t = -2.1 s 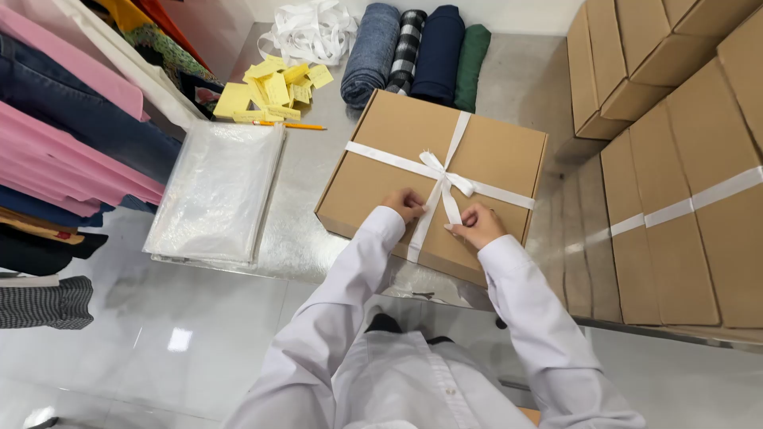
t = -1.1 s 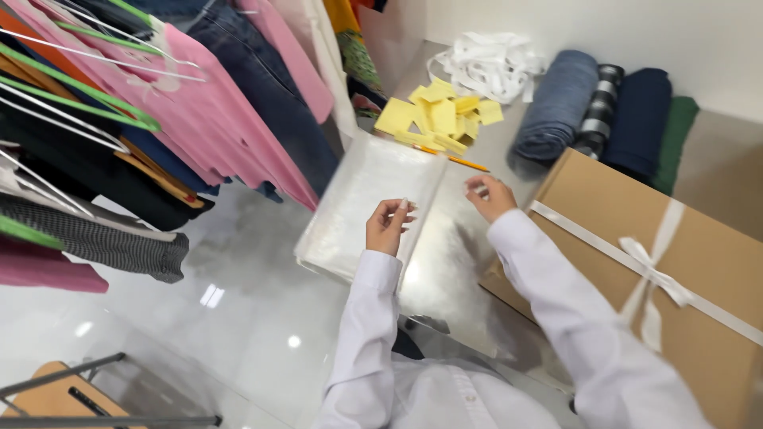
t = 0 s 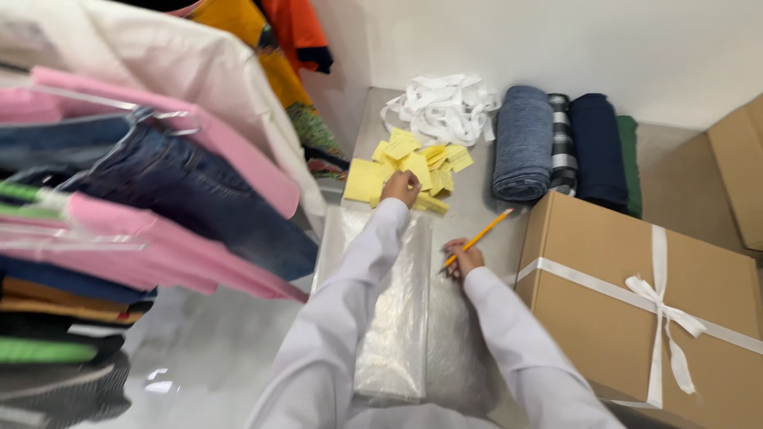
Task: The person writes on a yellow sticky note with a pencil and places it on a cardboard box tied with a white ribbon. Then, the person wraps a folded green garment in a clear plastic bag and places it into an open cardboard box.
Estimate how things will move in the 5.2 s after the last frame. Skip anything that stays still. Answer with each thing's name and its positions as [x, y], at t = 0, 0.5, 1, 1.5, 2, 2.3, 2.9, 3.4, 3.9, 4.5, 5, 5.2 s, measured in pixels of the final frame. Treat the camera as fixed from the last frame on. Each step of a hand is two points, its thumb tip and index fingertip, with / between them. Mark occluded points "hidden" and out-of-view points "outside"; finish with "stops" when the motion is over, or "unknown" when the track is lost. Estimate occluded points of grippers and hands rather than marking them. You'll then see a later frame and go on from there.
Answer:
yellow pencil: [476, 240] [477, 241] [510, 245] [593, 316] [697, 350] [738, 356] [680, 360] [747, 386] outside outside outside outside
yellow sticky note: hidden [404, 144] [438, 158] [535, 299] [621, 303] [662, 308] [657, 290] [681, 346] [728, 381] [726, 379] [730, 377] [731, 377]
left hand: [420, 185]/[416, 183] [418, 183]/[416, 157] [447, 176]/[448, 175] [554, 274]/[550, 260] [604, 289]/[600, 284] [639, 303]/[618, 276] [657, 300]/[642, 286] [647, 332]/[641, 321] [721, 406]/[716, 392] [731, 415]/[726, 396] [720, 404]/[721, 394] [722, 404]/[722, 395]
right hand: [449, 247]/[446, 245] [453, 248]/[449, 243] [484, 232]/[466, 229] [552, 288]/[587, 292] [647, 309]/[677, 319] [689, 310]/[721, 325] [656, 328]/[686, 344] [705, 345]/[740, 364] [734, 377]/outside [720, 345]/[735, 363] [736, 340]/[745, 356] [715, 350]/[736, 363]

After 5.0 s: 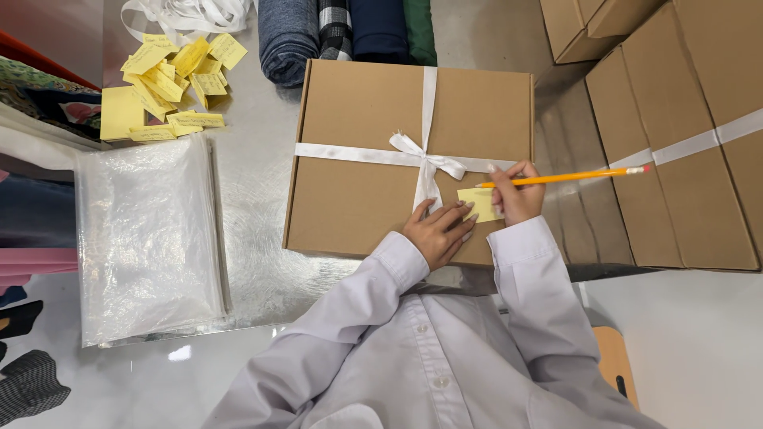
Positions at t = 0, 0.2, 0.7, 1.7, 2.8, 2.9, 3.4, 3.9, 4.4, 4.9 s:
yellow pencil: [560, 178] [551, 196] [539, 204] [536, 207] [540, 202] [540, 205] [547, 202] [551, 212] stops
right hand: [491, 165]/[503, 178] [478, 182]/[493, 189] [471, 193]/[478, 198] [469, 192]/[479, 198] [476, 190]/[486, 197] [477, 192]/[485, 199] [484, 191]/[493, 200] stops

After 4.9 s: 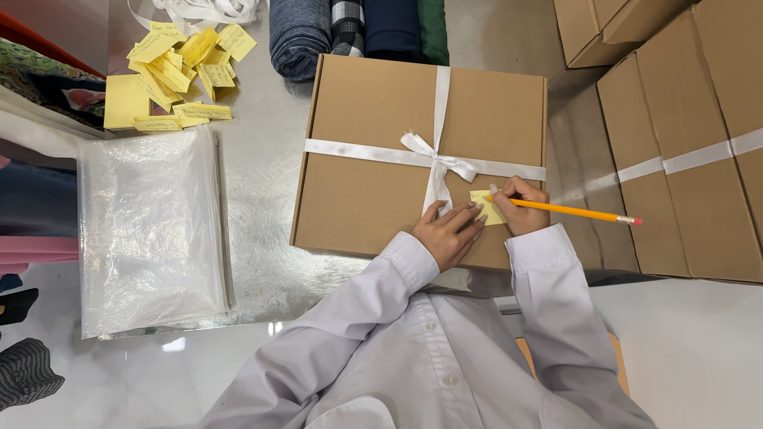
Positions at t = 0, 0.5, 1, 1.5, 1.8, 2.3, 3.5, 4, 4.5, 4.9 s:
yellow pencil: [561, 210] [577, 232] [559, 219] [561, 219] [566, 214] [584, 222] [576, 216] [575, 220] [565, 216] [552, 220]
right hand: [495, 192]/[504, 201] [522, 185]/[529, 200] [498, 189]/[506, 200] [505, 190]/[509, 200] [505, 191]/[511, 203] [523, 189]/[530, 200] [516, 186]/[522, 199] [520, 187]/[524, 197] [496, 195]/[508, 204] [486, 196]/[497, 207]

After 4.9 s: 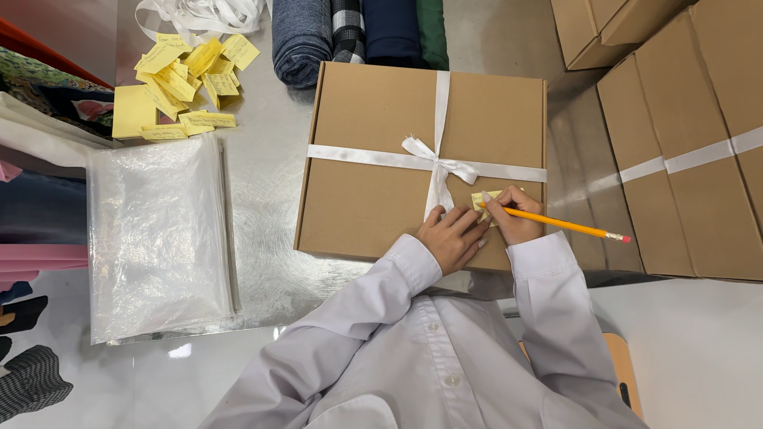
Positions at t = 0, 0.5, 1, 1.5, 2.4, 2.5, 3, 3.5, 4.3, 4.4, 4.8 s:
yellow pencil: [553, 222] [557, 222] [551, 226] [558, 222] [563, 219] [581, 223] [613, 217] [609, 215] [607, 217] [607, 217] [566, 224]
right hand: [486, 199]/[498, 210] [490, 202]/[500, 213] [488, 200]/[498, 210] [490, 199]/[502, 211] [498, 198]/[509, 210] [513, 192]/[528, 205] [555, 180]/[574, 196] [541, 182]/[560, 195] [537, 181]/[555, 195] [537, 181]/[554, 195] [498, 193]/[511, 206]

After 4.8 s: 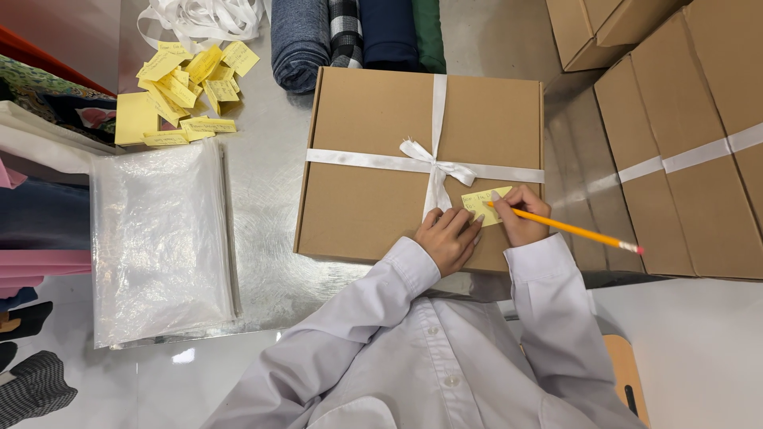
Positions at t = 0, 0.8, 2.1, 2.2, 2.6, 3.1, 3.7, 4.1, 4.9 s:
yellow pencil: [563, 226] [550, 225] [552, 225] [553, 224] [557, 223] [559, 224] [573, 239] [572, 218] [574, 217]
right hand: [495, 196]/[508, 209] [484, 198]/[496, 208] [487, 197]/[499, 211] [488, 198]/[500, 212] [494, 199]/[504, 212] [497, 198]/[506, 211] [514, 198]/[523, 213] stops

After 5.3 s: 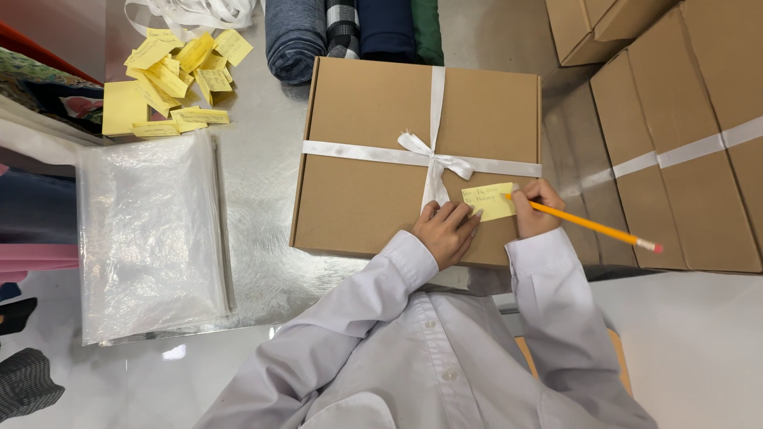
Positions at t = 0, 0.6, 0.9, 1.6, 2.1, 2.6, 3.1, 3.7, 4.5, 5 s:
yellow pencil: [581, 222] [587, 211] [582, 210] [577, 213] [579, 213] [584, 213] [583, 232] [569, 232] [281, 149] [162, 139]
left hand: [475, 229]/[476, 221] [482, 236]/[485, 216] [490, 242]/[490, 215] [486, 237]/[489, 217] [487, 236]/[490, 215] [487, 238]/[490, 217] [478, 212]/[470, 198] [498, 216]/[468, 193] [292, 163]/[295, 165] [163, 133]/[175, 142]
right hand: [518, 190]/[527, 203] [516, 188]/[528, 199] [514, 188]/[525, 198] [509, 193]/[518, 204] [512, 190]/[522, 201] [521, 190]/[529, 200] [530, 180]/[537, 178] [525, 178]/[531, 172] [326, 144]/[332, 84] [286, 157]/[289, 143]

